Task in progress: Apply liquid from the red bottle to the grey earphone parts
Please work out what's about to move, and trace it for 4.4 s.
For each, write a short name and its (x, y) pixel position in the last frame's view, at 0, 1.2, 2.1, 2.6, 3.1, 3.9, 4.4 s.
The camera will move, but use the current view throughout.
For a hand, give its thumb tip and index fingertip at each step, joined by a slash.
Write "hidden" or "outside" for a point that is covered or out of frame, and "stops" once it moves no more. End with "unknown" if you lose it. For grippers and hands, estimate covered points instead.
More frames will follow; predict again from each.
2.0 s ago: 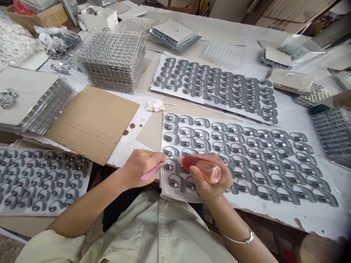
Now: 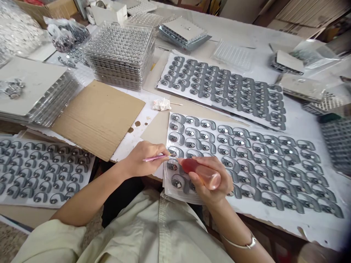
red squeeze bottle: (200, 172) (242, 173) (204, 175) (205, 176) (206, 176) (208, 181) (213, 191)
pink tweezers: (156, 158) (154, 194) (162, 211) (162, 212) (163, 212) (163, 212) (159, 206)
left hand: (169, 158)/(168, 157) (168, 181)/(172, 179) (171, 186)/(171, 184) (171, 186)/(172, 183) (171, 186)/(172, 183) (171, 185)/(172, 184) (167, 183)/(171, 183)
right hand: (188, 170)/(206, 162) (259, 177)/(236, 168) (191, 171)/(201, 168) (192, 171)/(206, 168) (192, 171)/(209, 168) (194, 174)/(209, 170) (197, 185)/(221, 181)

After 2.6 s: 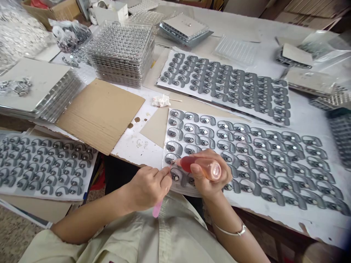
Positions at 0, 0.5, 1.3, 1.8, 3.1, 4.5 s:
red squeeze bottle: (200, 167) (201, 168) (204, 172) (208, 182) (205, 185) (198, 187)
pink tweezers: (159, 202) (159, 202) (160, 201) (156, 197) (155, 194) (151, 165)
left hand: (168, 178)/(170, 176) (168, 177)/(169, 176) (168, 177)/(169, 177) (164, 176)/(169, 176) (160, 176)/(166, 176) (164, 165)/(164, 165)
right hand: (188, 164)/(202, 159) (188, 163)/(204, 159) (190, 166)/(204, 161) (194, 177)/(215, 171) (189, 177)/(205, 175) (183, 181)/(204, 179)

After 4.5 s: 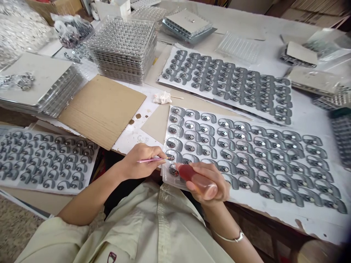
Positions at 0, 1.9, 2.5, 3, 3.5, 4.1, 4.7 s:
red squeeze bottle: (197, 181) (325, 201) (335, 201) outside (286, 155) (228, 163) (209, 167)
pink tweezers: (152, 160) (119, 161) (168, 163) (141, 133) (146, 173) (166, 192) (170, 199)
white tray of grey earphone parts: (248, 156) (248, 156) (258, 154) (252, 150) stops
left hand: (164, 161)/(165, 161) (134, 160)/(140, 168) (173, 168)/(163, 177) (150, 140)/(154, 137) (158, 166)/(164, 164) (172, 174)/(179, 174) (178, 175)/(179, 176)
right hand: (183, 176)/(203, 173) outside/(321, 204) outside/(324, 200) outside/(325, 192) (289, 157)/(264, 148) (232, 165)/(223, 154) (198, 164)/(208, 157)

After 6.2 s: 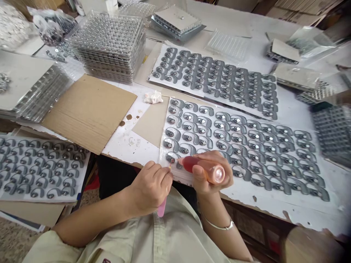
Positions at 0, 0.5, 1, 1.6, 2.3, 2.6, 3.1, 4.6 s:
red squeeze bottle: (202, 169) (207, 173) (206, 175) (205, 176) (208, 185) (205, 186) (203, 184) (194, 188)
pink tweezers: (163, 202) (163, 202) (162, 202) (160, 200) (157, 188) (155, 176) (154, 173) (153, 162)
left hand: (169, 176)/(173, 177) (169, 176)/(172, 178) (167, 177)/(171, 178) (165, 176)/(171, 178) (163, 171)/(170, 175) (165, 168)/(169, 171) (165, 167)/(168, 169) (164, 163)/(165, 164)
right hand: (191, 164)/(204, 159) (195, 170)/(208, 164) (195, 170)/(210, 165) (193, 172)/(206, 166) (195, 181)/(212, 175) (193, 183)/(209, 176) (191, 180)/(206, 174) (181, 187)/(196, 180)

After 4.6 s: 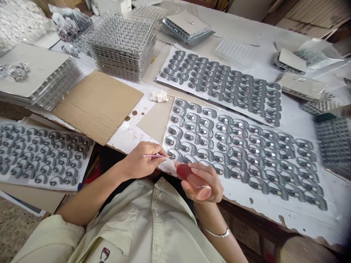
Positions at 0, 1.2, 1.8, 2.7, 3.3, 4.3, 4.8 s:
red squeeze bottle: (193, 180) (221, 168) (221, 168) (223, 170) (236, 184) (227, 182) (226, 182)
pink tweezers: (155, 156) (180, 200) (179, 200) (179, 201) (178, 199) (176, 196) (175, 193)
left hand: (166, 157)/(167, 158) (189, 177)/(189, 179) (190, 176)/(188, 179) (189, 176)/(188, 180) (189, 176)/(189, 179) (182, 175)/(186, 180) (179, 175)/(184, 179)
right hand: (180, 180)/(196, 173) (209, 163)/(212, 162) (207, 162)/(212, 159) (208, 163)/(215, 162) (222, 177)/(225, 170) (212, 175)/(219, 170) (212, 175)/(217, 171)

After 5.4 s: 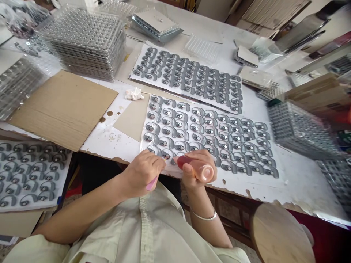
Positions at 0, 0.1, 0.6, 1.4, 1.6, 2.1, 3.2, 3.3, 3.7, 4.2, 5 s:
red squeeze bottle: (195, 167) (196, 169) (196, 177) (194, 176) (193, 176) (190, 176) (207, 139) (203, 143) (190, 143) (186, 143) (187, 142)
pink tweezers: (152, 182) (153, 177) (153, 166) (152, 158) (151, 156) (151, 155) (150, 163) (151, 166) (155, 175) stops
left hand: (158, 167)/(164, 170) (159, 165)/(165, 168) (162, 161)/(164, 164) (160, 157)/(163, 159) (160, 157)/(162, 159) (159, 157)/(162, 158) (157, 153)/(165, 153) (157, 153)/(165, 152) (163, 156)/(163, 156) (163, 155)/(163, 157) (163, 156)/(164, 154)
right hand: (182, 163)/(188, 158) (184, 164)/(189, 158) (185, 175)/(191, 166) (182, 173)/(188, 166) (181, 173)/(187, 165) (177, 173)/(184, 163) (205, 135)/(204, 130) (193, 140)/(197, 133) (178, 139)/(183, 136) (174, 138)/(180, 136) (176, 138)/(181, 139)

